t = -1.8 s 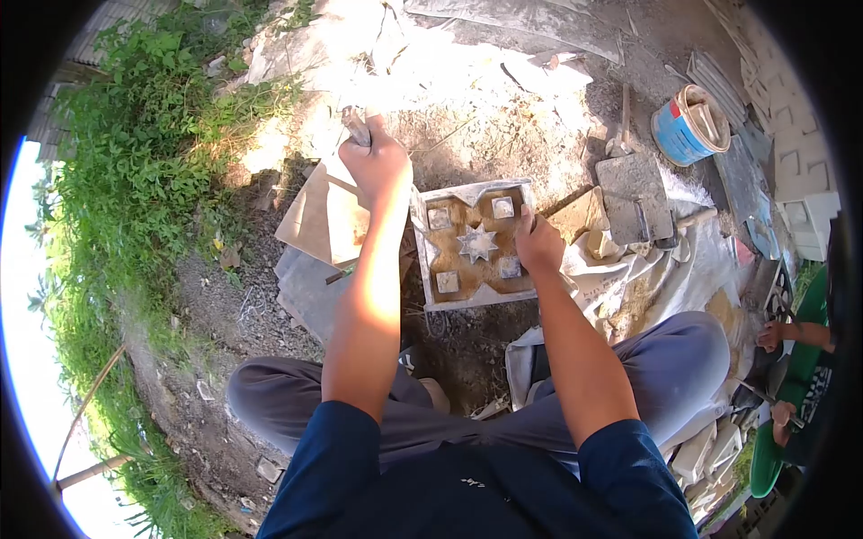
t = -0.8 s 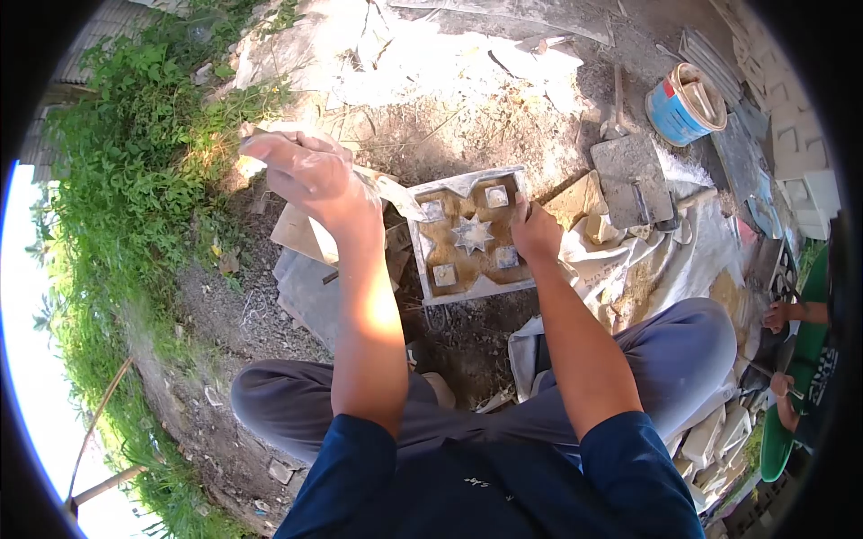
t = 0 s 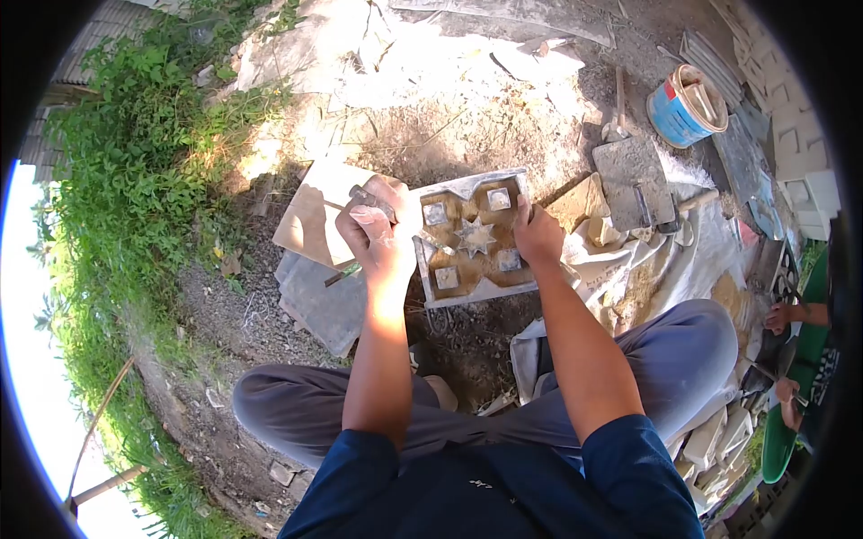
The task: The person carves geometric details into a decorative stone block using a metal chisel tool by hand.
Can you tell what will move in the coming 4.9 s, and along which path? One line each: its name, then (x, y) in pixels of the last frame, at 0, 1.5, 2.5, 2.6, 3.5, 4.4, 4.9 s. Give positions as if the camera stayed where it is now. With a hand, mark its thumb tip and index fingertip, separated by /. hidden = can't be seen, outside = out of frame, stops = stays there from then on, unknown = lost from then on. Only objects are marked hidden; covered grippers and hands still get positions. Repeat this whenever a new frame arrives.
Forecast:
metal chisel with flat blade: (402, 222) (390, 219) (363, 189) (369, 179) (435, 179) (415, 159) (415, 164)
left hand: (349, 202)/(398, 209) (371, 195)/(360, 179) (280, 181)/(366, 191) (271, 159)/(358, 171) (409, 127)/(437, 163) (366, 111)/(409, 125) (362, 112)/(387, 118)

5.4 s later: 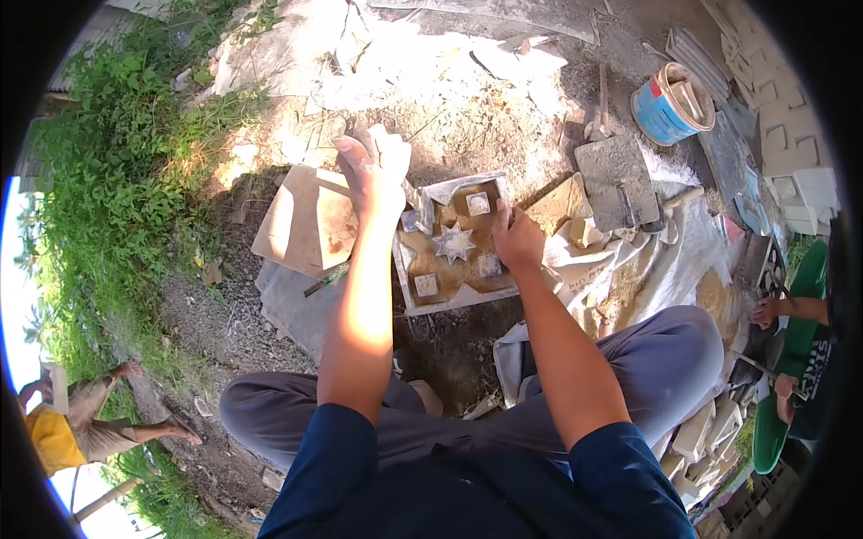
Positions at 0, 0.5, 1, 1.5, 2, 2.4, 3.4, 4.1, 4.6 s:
metal chisel with flat blade: (395, 172) (396, 180) (396, 174) (381, 178) (381, 185) (380, 192) (392, 187) (397, 178) (395, 178)
left hand: (317, 142)/(343, 134) (341, 135)/(372, 123) (322, 133)/(371, 114) (361, 136)/(328, 132) (306, 184)/(327, 163) (297, 204)/(314, 175) (325, 203)/(347, 207) (353, 151)/(375, 149) (351, 139)/(376, 153)

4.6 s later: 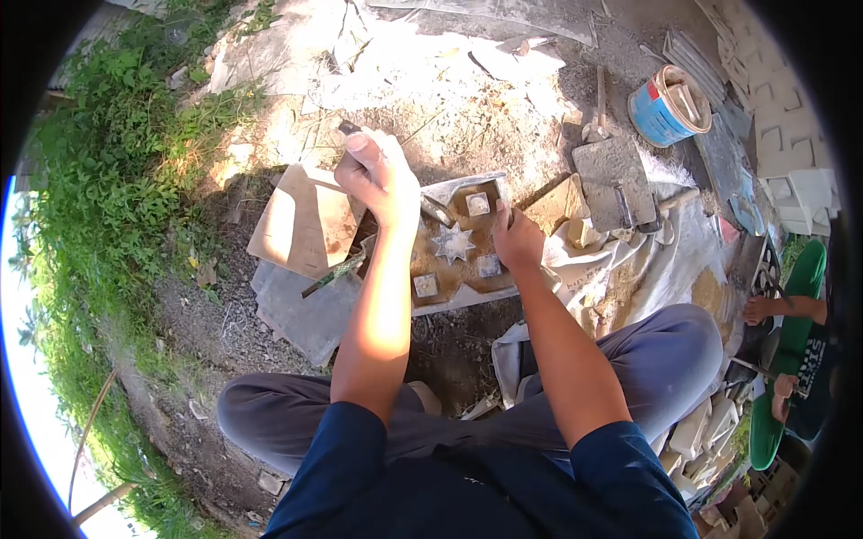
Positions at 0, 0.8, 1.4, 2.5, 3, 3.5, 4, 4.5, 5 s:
metal chisel with flat blade: (399, 177) (405, 180) (395, 197) (400, 184) (379, 175) (401, 197) (409, 194) (402, 190) (395, 195)
left hand: (355, 136)/(380, 151) (392, 147)/(379, 158) (339, 166)/(369, 184) (342, 135)/(377, 168) (325, 146)/(353, 155) (341, 176)/(380, 161) (392, 169)/(403, 155) (357, 156)/(387, 160) (349, 158)/(363, 155)

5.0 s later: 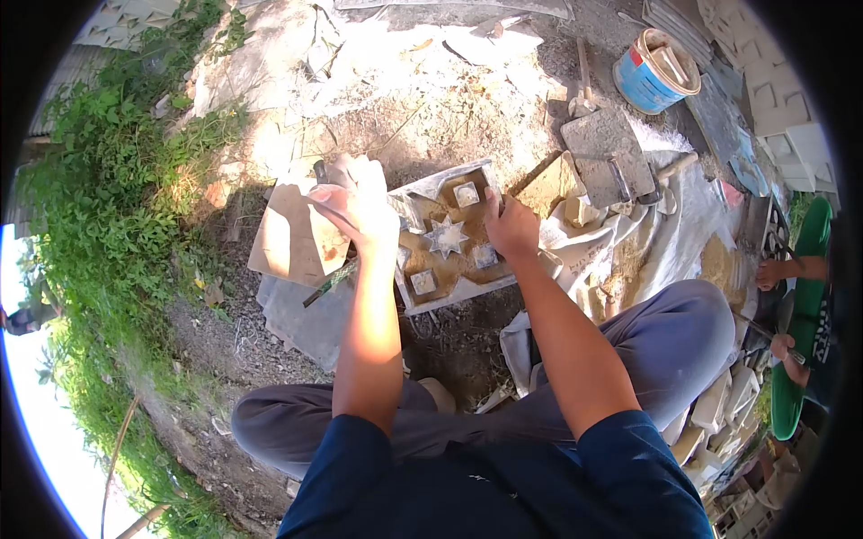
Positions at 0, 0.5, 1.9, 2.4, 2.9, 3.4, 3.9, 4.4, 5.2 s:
metal chisel with flat blade: (372, 198) (375, 192) (363, 179) (360, 211) (409, 216) (368, 282) (364, 262) (345, 268) (353, 258)
left hand: (320, 169)/(337, 163) (318, 170)/(347, 160) (286, 149)/(325, 141) (363, 203)/(369, 189) (346, 244)/(347, 234) (384, 272)/(391, 266) (385, 269)/(394, 273) (392, 275)/(397, 279) (395, 270)/(398, 273)
right hand: (490, 193)/(500, 211) (489, 194)/(500, 210) (491, 194)/(502, 211) (434, 182)/(436, 146) (406, 141)/(411, 174) (335, 261)/(376, 288) (336, 255)/(369, 268) (321, 262)/(357, 273) (335, 247)/(366, 260)

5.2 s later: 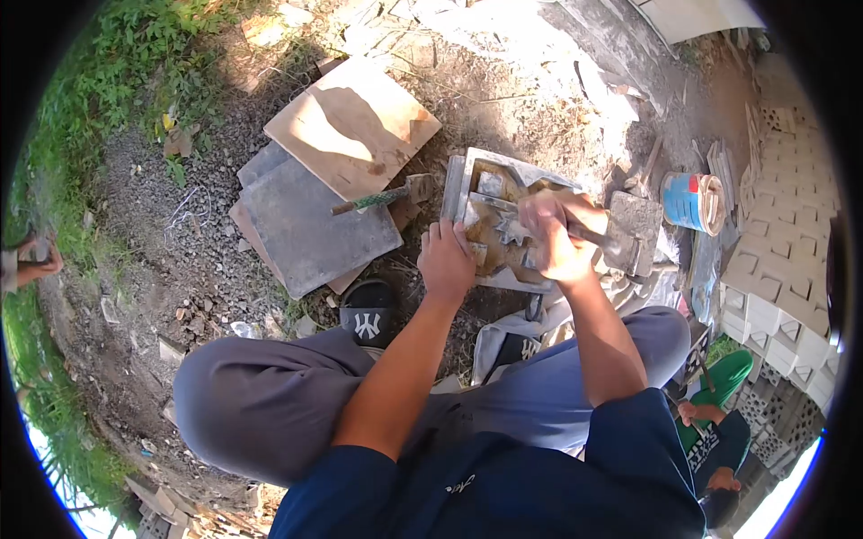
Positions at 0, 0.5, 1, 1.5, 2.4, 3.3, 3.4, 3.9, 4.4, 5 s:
metal chisel with flat blade: (542, 222) (653, 229) (649, 216) (633, 195) (615, 188) (636, 190) (621, 191) (600, 176) (590, 173) (590, 176)
left hand: (462, 230)/(455, 232) (468, 207)/(453, 217) (466, 203)/(450, 222) (468, 202)/(453, 219) (464, 207)/(450, 224) (466, 203)/(451, 219) (465, 204)/(451, 220) (465, 207)/(451, 223) (467, 203)/(455, 222) (466, 198)/(452, 215)
right hand: (537, 200)/(544, 230) (709, 202)/(685, 240) (680, 190)/(666, 214) (654, 167)/(639, 194) (635, 164)/(619, 186) (665, 170)/(645, 200) (650, 170)/(632, 198) (607, 145)/(593, 180) (592, 139)/(581, 153) (596, 145)/(589, 172)

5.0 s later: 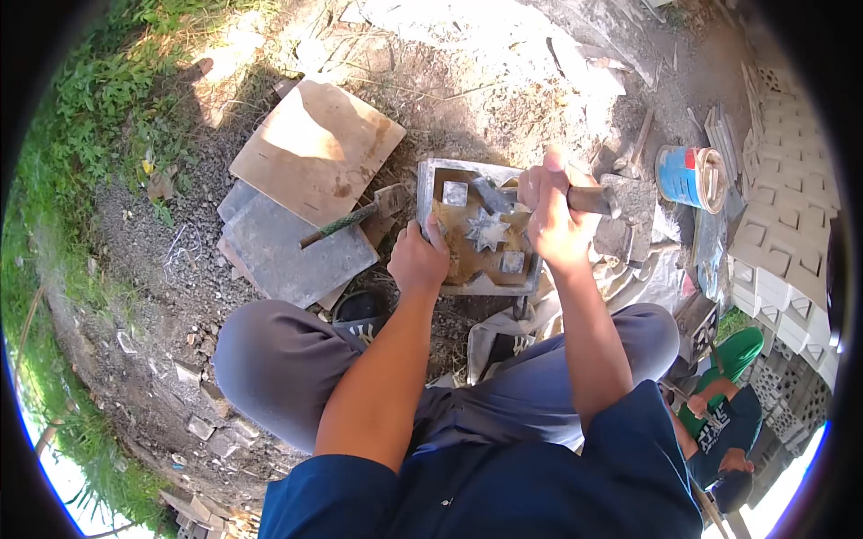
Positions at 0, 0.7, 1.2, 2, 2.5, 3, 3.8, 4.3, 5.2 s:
metal chisel with flat blade: (539, 195) (551, 204) (600, 236) (603, 303) (593, 301) (582, 299) (587, 312) (579, 305) (557, 351)
right hand: (544, 159)/(539, 191) (547, 164)/(538, 198) (642, 200)/(617, 245) (690, 344)/(626, 305) (671, 373)/(613, 320) (658, 378)/(602, 327) (643, 390)/(596, 330) (631, 371)/(583, 317) (627, 397)/(599, 356)

